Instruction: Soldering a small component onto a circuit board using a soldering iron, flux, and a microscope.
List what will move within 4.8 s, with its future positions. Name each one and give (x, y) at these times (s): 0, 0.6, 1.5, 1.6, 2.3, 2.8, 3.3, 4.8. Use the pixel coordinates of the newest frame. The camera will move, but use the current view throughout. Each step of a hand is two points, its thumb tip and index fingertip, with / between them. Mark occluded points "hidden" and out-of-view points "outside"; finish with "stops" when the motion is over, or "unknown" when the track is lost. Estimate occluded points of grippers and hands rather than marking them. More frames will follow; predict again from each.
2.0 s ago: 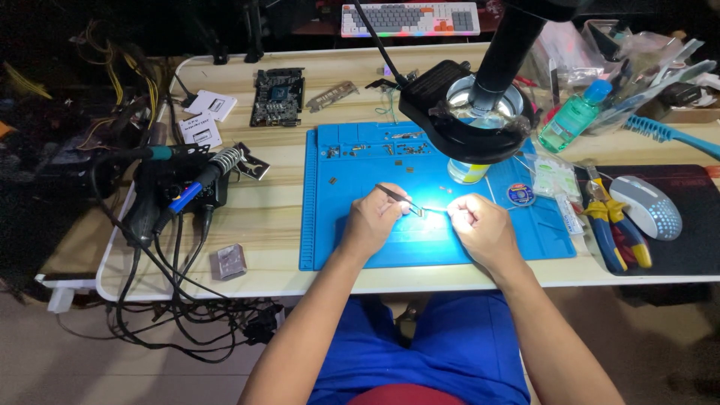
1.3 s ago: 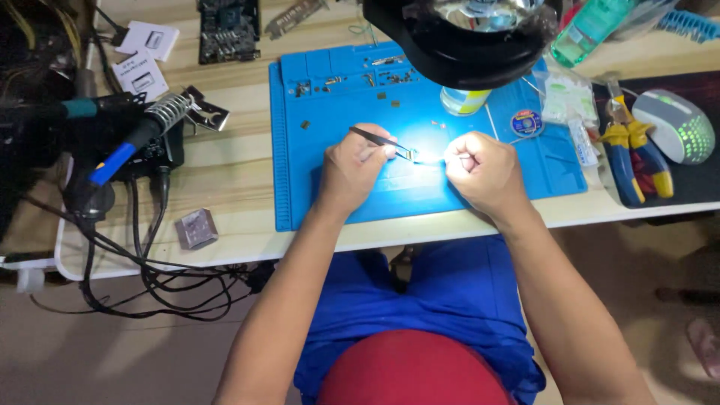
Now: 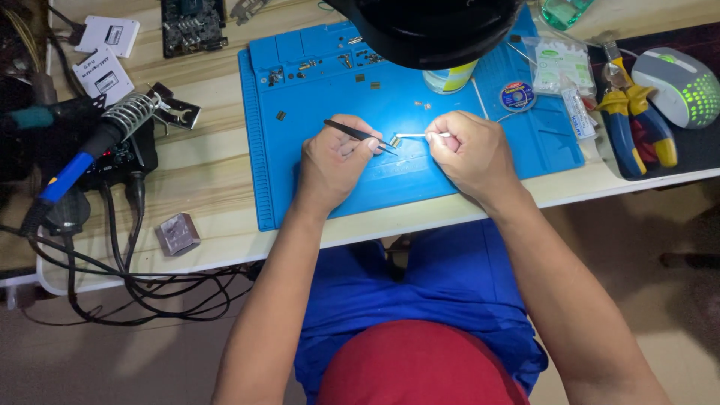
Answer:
right hand: (430, 138)/(434, 142) (434, 146)/(438, 148) (434, 148)/(436, 151) (433, 148)/(434, 152) (434, 148)/(435, 157) (430, 148)/(439, 161) (432, 147)/(436, 157) (434, 154)/(435, 155)

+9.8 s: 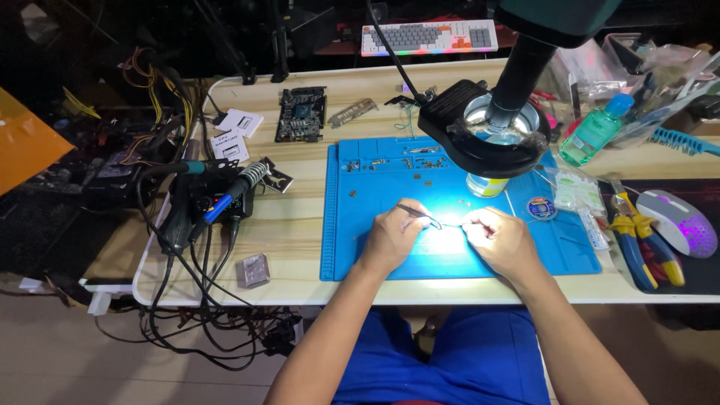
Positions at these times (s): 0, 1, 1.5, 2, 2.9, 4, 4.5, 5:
right hand: (471, 229)/(470, 229) (463, 225)/(466, 226) (465, 230)/(473, 235) (468, 232)/(474, 233) (467, 230)/(472, 231) (471, 221)/(473, 222) (467, 218)/(469, 225) (458, 220)/(461, 225)

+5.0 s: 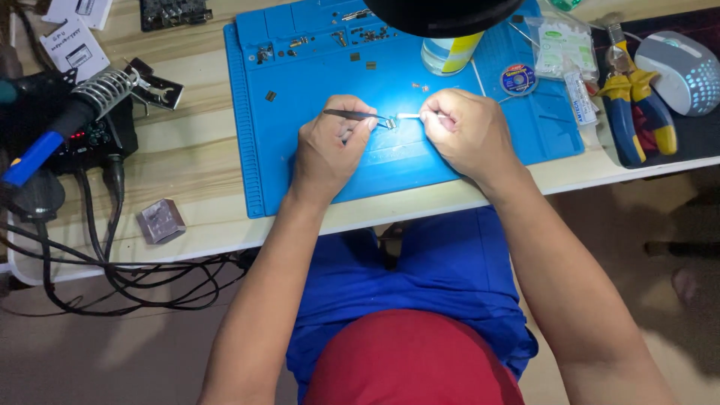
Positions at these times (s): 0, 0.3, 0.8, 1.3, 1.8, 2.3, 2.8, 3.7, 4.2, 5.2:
white cotton swab: (423, 116) (422, 116) (421, 121) (420, 121) (421, 119) (426, 133) (427, 136) (426, 138) (427, 138) (456, 108)
left hand: (371, 119)/(366, 112) (374, 119)/(367, 113) (374, 118)/(367, 112) (367, 118)/(363, 115) (363, 111)/(355, 103) (374, 124)/(374, 125) (378, 127)/(372, 117) (378, 132)/(374, 121) (375, 134)/(375, 122) (366, 128)/(366, 115)
right hand: (423, 117)/(427, 123) (421, 117)/(424, 122) (421, 119)/(426, 126) (418, 119)/(422, 126) (421, 118)/(425, 126) (430, 134)/(427, 135) (426, 137)/(429, 139) (421, 136)/(431, 139) (427, 132)/(436, 135) (461, 110)/(457, 107)

